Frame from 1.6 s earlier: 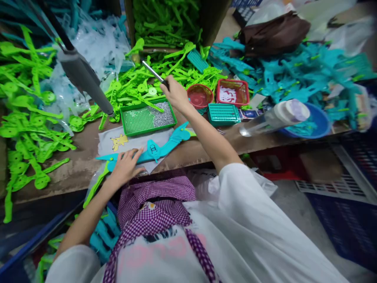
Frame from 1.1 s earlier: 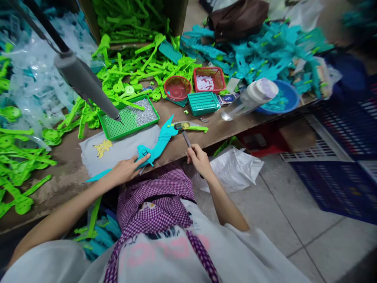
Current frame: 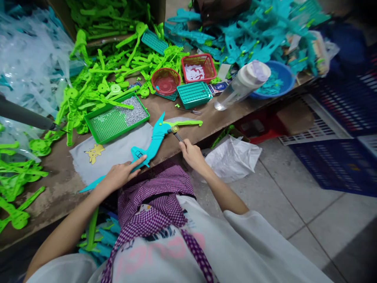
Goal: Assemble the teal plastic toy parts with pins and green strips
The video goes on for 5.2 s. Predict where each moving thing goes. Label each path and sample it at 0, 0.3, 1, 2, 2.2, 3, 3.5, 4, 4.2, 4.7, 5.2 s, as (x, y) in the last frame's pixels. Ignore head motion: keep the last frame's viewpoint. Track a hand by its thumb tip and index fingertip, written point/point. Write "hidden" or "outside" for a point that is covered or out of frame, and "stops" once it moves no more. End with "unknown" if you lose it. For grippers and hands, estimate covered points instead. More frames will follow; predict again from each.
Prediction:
small hammer with black grip: (179, 138) (178, 139) (178, 142) (182, 133) (205, 120) (165, 137) (142, 162) (139, 156) (136, 158) (121, 178) (132, 82)
teal toy bow with green tips: (140, 157) (139, 158) (146, 165) (145, 164) (145, 164) (155, 138) (148, 144) stops
left hand: (138, 171)/(143, 158) (138, 170)/(143, 157) (145, 181)/(148, 164) (143, 181)/(147, 163) (143, 181)/(147, 164) (146, 156)/(146, 136) (97, 208)/(101, 213) (96, 202)/(102, 208) (95, 202)/(102, 206) (95, 201)/(103, 205) (94, 208)/(83, 211)
right hand: (181, 144)/(181, 148) (180, 143)/(182, 146) (183, 146)/(184, 149) (184, 138)/(185, 142) (199, 129)/(199, 134) (164, 144)/(168, 152) (136, 171)/(143, 170) (133, 169)/(141, 166) (126, 174)/(135, 170) (112, 191)/(123, 184) (121, 96)/(126, 95)

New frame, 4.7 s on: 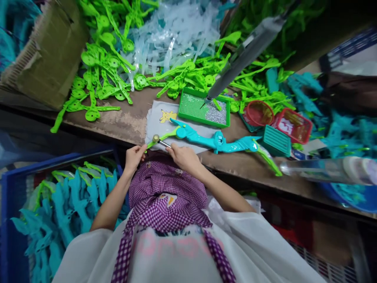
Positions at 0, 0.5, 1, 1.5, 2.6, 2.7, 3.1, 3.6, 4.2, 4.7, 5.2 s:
small hammer with black grip: (167, 145) (251, 85) (208, 75) (212, 82) stops
teal toy bow with green tips: (219, 141) (219, 140) (222, 137) (204, 135) (192, 124) (189, 126) (183, 135) (179, 134) (174, 140) stops
thin metal pick tool: hidden hidden hidden hidden hidden hidden hidden hidden (234, 144) (233, 137) (232, 130)
left hand: (147, 144)/(145, 152) (144, 147)/(133, 143) (155, 142)/(153, 137) (144, 131)/(140, 130) (190, 125)/(193, 117) (184, 127)/(186, 120) (194, 139)/(195, 128) (194, 136)/(194, 130) (193, 140)/(195, 135) stops
right hand: (168, 148)/(172, 150) (252, 86)/(244, 89) (215, 75)/(215, 67) (206, 137)/(201, 133) (283, 131)/(271, 128) (339, 146)/(319, 141) (257, 143)/(252, 139) (362, 139)/(349, 135) (242, 146)/(237, 149) (229, 147)/(227, 151) (249, 128)/(245, 133)

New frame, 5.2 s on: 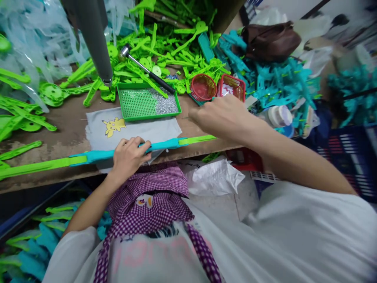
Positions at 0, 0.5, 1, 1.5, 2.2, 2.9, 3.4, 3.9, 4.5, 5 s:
teal toy bow with green tips: (134, 150) (145, 148) (154, 150) (153, 146) (155, 146) (147, 160) (106, 231) outside hidden hidden
left hand: (149, 151)/(149, 148) (148, 154)/(145, 140) (127, 178)/(126, 151) (103, 176)/(98, 159) (70, 183)/(60, 170) (122, 185)/(110, 165) (94, 266)/(87, 263) (86, 279)/outside outside outside
right hand: (192, 122)/(192, 127) (164, 149)/(158, 138) (169, 138)/(170, 145) (193, 133)/(184, 127) (200, 132)/(196, 124) unknown

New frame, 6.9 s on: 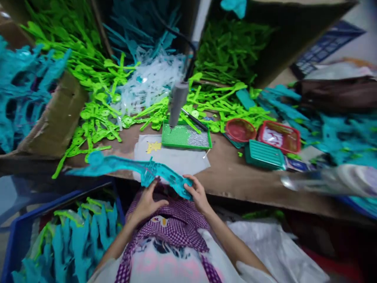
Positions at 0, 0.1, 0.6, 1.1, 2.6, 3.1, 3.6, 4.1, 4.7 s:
teal bow half shell with wires: (148, 171) (159, 175) (211, 123) (183, 125) stops
teal ribbed tray lid: (266, 153) (266, 153) (266, 153) (273, 155) (284, 144) (257, 96) (264, 105) stops
left hand: (165, 200)/(159, 183) (180, 200)/(176, 187) (210, 167)/(207, 153) (190, 153)/(185, 145) stops
right hand: (183, 184)/(183, 178) (190, 188)/(191, 182) (206, 174)/(207, 164) (245, 137)/(239, 135) (278, 147)/(271, 146) (272, 108)/(266, 108) (260, 149)/(255, 150) (233, 146)/(231, 146) (196, 142)/(195, 141)

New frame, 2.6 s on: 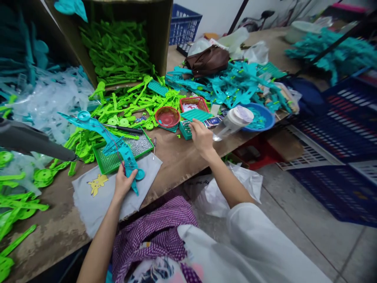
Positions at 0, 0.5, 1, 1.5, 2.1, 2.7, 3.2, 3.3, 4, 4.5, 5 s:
teal ribbed tray lid: (197, 116) (162, 88) (171, 92) stops
right hand: (190, 125)/(188, 124) (172, 95)/(170, 96) (186, 128)/(184, 130) (164, 140)/(164, 140) (132, 158)/(132, 155) (126, 164)/(126, 157) (179, 131)/(178, 129) (190, 126)/(189, 125) (143, 161)/(143, 162) (130, 164)/(130, 163) (131, 161)/(131, 160)

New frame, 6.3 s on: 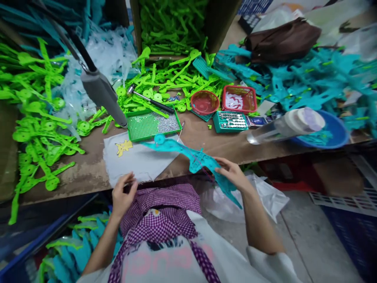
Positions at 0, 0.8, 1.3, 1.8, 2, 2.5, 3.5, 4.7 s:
teal bow half shell with wires: (199, 159) (155, 156) (159, 158) (160, 157) (160, 159) (152, 158) (171, 157) (157, 155)
left hand: (135, 181)/(131, 172) (131, 160)/(131, 149) (131, 161)/(128, 155) (138, 168)/(136, 162) (135, 170)/(136, 167) (126, 169)/(128, 167) (125, 154)/(125, 152) (142, 166)/(136, 161)
right hand: (211, 166)/(207, 157) (135, 153)/(142, 155) (179, 137)/(175, 140) (245, 140)/(246, 146) (241, 144)/(249, 141) (152, 162)/(149, 160) (119, 148)/(112, 148) (182, 155)/(178, 156)

